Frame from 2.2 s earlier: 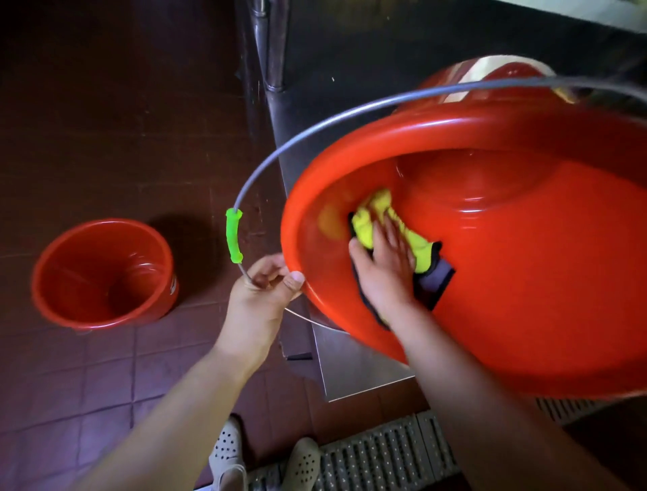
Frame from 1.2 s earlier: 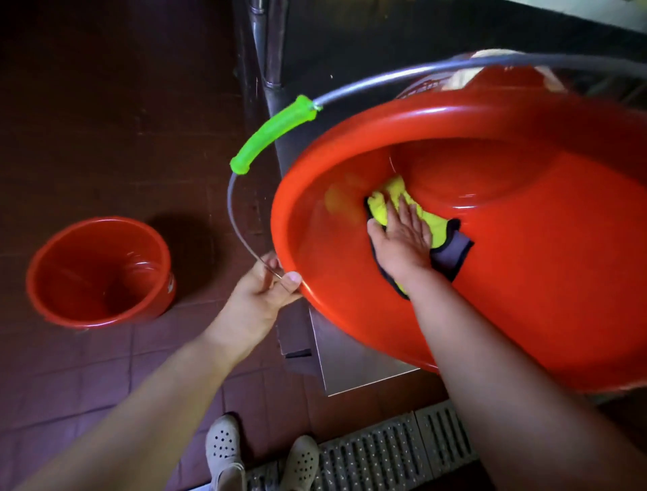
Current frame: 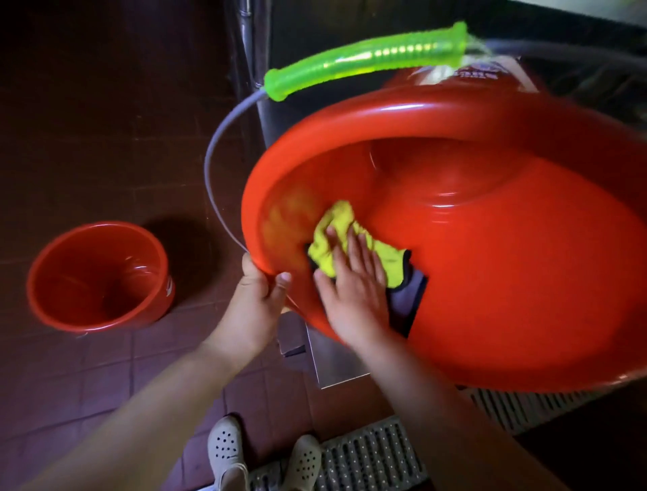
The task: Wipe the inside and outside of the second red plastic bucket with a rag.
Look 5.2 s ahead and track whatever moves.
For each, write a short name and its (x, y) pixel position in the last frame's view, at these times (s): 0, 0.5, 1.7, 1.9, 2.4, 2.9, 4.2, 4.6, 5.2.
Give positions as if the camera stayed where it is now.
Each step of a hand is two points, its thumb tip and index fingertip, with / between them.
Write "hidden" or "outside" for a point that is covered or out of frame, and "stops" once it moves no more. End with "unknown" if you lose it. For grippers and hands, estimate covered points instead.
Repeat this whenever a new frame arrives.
red plastic bucket with wire handle: (455, 228) (464, 242) (463, 214) (460, 210) (477, 233) (449, 201) (437, 196) (462, 232) (432, 205)
yellow and gray rag: (364, 263) (398, 237) (401, 221) (400, 217) (355, 280) (399, 214) (385, 212) (343, 281) (387, 214)
left hand: (285, 270)/(278, 255) (271, 244)/(258, 223) (258, 214)/(241, 210) (275, 279)/(273, 269) (291, 271)/(281, 273) (258, 241)/(255, 226) (277, 287)/(279, 266) (285, 280)/(282, 268) (257, 278)/(260, 258)
right hand: (315, 270)/(330, 234) (358, 231)/(373, 206) (361, 215)/(375, 188) (360, 208)/(375, 186) (312, 285)/(329, 239) (360, 207)/(374, 186) (345, 204)/(360, 177) (298, 284)/(315, 238) (348, 209)/(362, 183)

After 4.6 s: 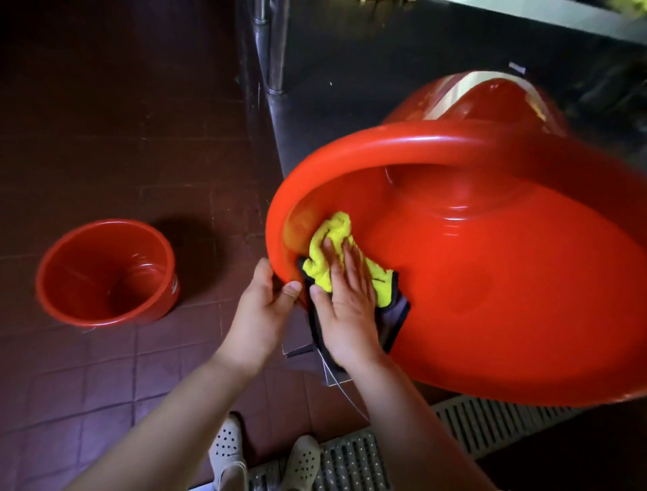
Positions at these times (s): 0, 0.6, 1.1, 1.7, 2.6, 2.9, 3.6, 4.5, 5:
red plastic bucket with wire handle: (470, 238) (442, 212) (471, 243) (461, 232) (564, 225) (570, 202) (553, 213) (589, 175) (517, 196)
yellow and gray rag: (354, 281) (395, 219) (354, 288) (411, 232) (433, 276) (502, 178) outside (492, 57) (447, 72)
left hand: (299, 280)/(296, 268) (272, 277)/(275, 258) (287, 277)/(288, 268) (274, 293)/(272, 277) (284, 196)/(279, 201) (284, 73)/(263, 88) (331, 95)/(313, 42) (447, 114)/(424, 75) (415, 99)/(390, 76)
right hand: (311, 284)/(328, 240) (357, 213)/(371, 188) (310, 291)/(329, 243) (370, 222)/(388, 201) (396, 263)/(389, 231) (485, 160)/(538, 47) (413, 37)/outside (454, 61)/outside (423, 81)/outside

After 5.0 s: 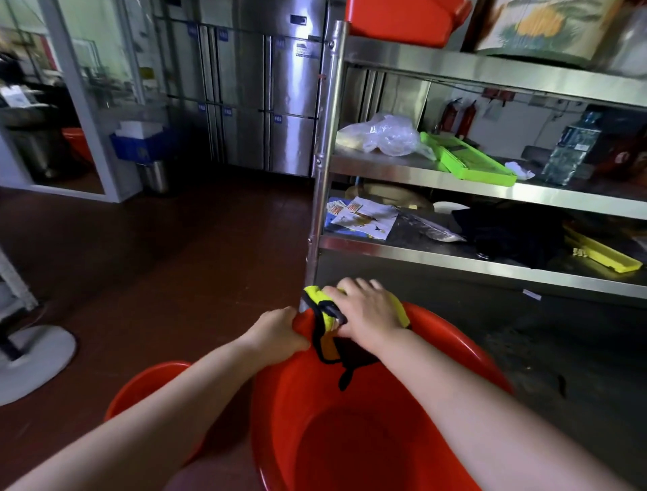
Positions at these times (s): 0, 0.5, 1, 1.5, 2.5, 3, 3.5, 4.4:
red plastic bucket with wire handle: (374, 415) (376, 416) (345, 439) (331, 430) (333, 417) (339, 416) (320, 405) (339, 440)
yellow and gray rag: (346, 326) (380, 319) (367, 333) (337, 321) (324, 315) (384, 326) (320, 309) (395, 336)
left hand: (305, 344)/(302, 329) (299, 357)/(296, 340) (287, 343)/(281, 314) (269, 342)/(272, 318) (282, 329)/(291, 311) (283, 330)/(285, 317) (278, 319)/(282, 301) (274, 355)/(267, 334)
right hand: (332, 329)/(325, 288) (359, 319)/(368, 281) (342, 331)/(355, 295) (318, 322)/(327, 285) (322, 320)/(313, 281) (361, 312)/(383, 284) (313, 307)/(307, 273) (371, 319)/(394, 289)

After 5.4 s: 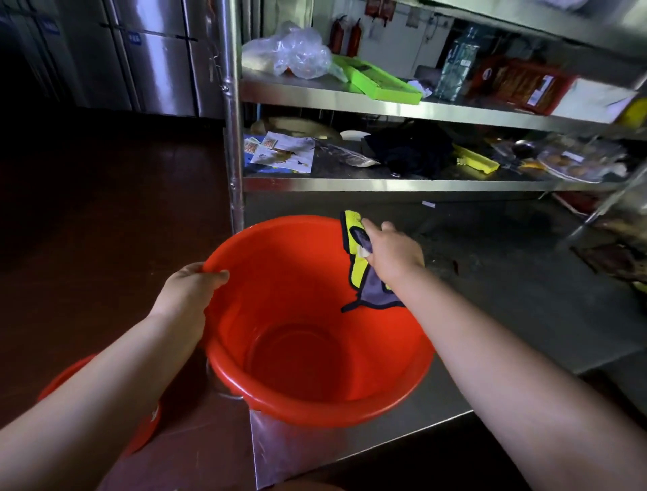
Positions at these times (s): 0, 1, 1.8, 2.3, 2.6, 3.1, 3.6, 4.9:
red plastic bucket with wire handle: (313, 326) (326, 288) (312, 274) (310, 263) (315, 286) (318, 305) stops
yellow and gray rag: (369, 265) (291, 390) (318, 360) (347, 333) (399, 300) (367, 276) (327, 274) (512, 383)
left hand: (231, 269)/(223, 259) (239, 254)/(236, 242) (243, 294)/(207, 263) (230, 279)/(217, 262) (251, 245)/(243, 242) (291, 248)/(281, 228) (319, 240)/(312, 226) (503, 335)/(507, 321)
right hand: (372, 253)/(365, 215) (265, 420)/(265, 324) (299, 377)/(289, 355) (342, 344)/(321, 330) (428, 324)/(375, 288) (395, 299)/(373, 241) (309, 295)/(361, 232) (538, 346)/(562, 305)

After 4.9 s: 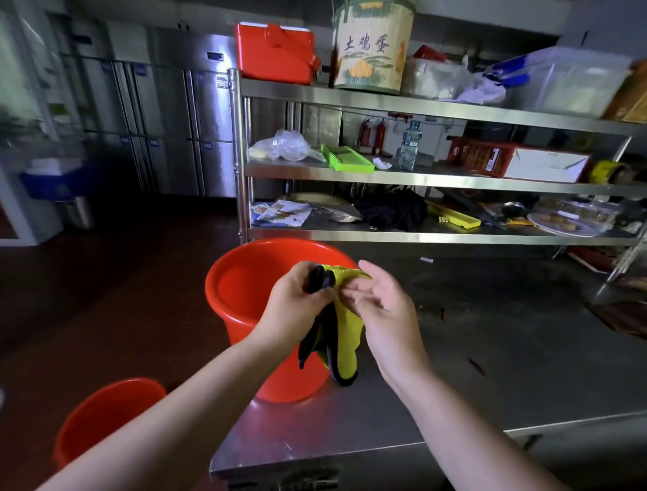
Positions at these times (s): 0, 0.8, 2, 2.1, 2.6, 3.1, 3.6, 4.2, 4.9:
red plastic bucket with wire handle: (278, 314) (282, 312) (291, 365) (291, 362) (291, 347) (286, 347) (281, 353) (270, 342) (273, 353)
yellow and gray rag: (336, 319) (314, 355) (259, 293) (262, 291) (284, 326) (273, 328) (263, 292) (256, 357) (248, 331)
left hand: (334, 289)/(332, 277) (246, 325)/(251, 307) (241, 254)/(249, 259) (241, 255)/(250, 262) (260, 255)/(268, 257) (245, 246)/(251, 258) (240, 252)/(251, 254) (233, 251)/(241, 256) (209, 266)/(205, 278)
right hand: (358, 298)/(355, 262) (323, 339)/(327, 339) (237, 293)/(246, 262) (240, 291)/(246, 263) (269, 336)/(260, 311) (256, 334)/(245, 308) (235, 297)/(239, 274) (231, 374)/(223, 347) (225, 347)/(217, 332)

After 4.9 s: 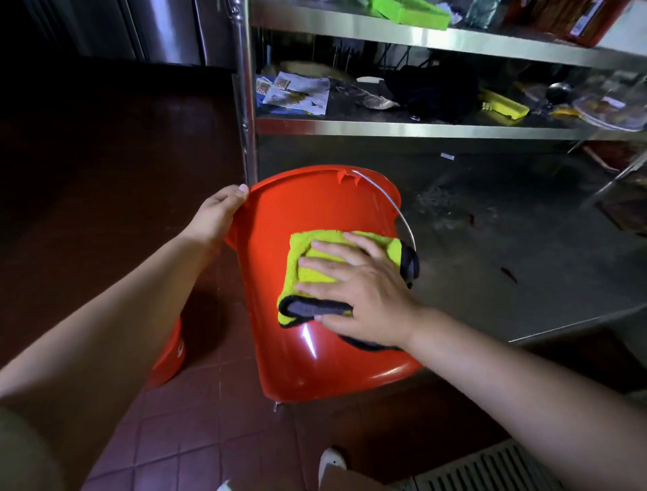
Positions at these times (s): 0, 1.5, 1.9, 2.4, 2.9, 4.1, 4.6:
red plastic bucket with wire handle: (323, 283) (319, 284) (324, 293) (327, 296) (319, 289) (339, 308) (340, 301)
yellow and gray rag: (342, 286) (358, 336) (352, 247) (348, 237) (358, 342) (369, 334) (353, 218)
left hand: (247, 187)/(247, 205) (274, 175)/(279, 191) (275, 175)/(281, 187) (316, 166)/(311, 175) (295, 164)/(299, 185) (327, 181)/(313, 201) (312, 174)/(291, 206)
right hand: (316, 309)/(297, 288) (330, 370)/(314, 343) (330, 252)/(319, 231) (321, 253)/(312, 232) (329, 364)/(314, 342) (338, 374)/(322, 350) (332, 225)/(320, 201)

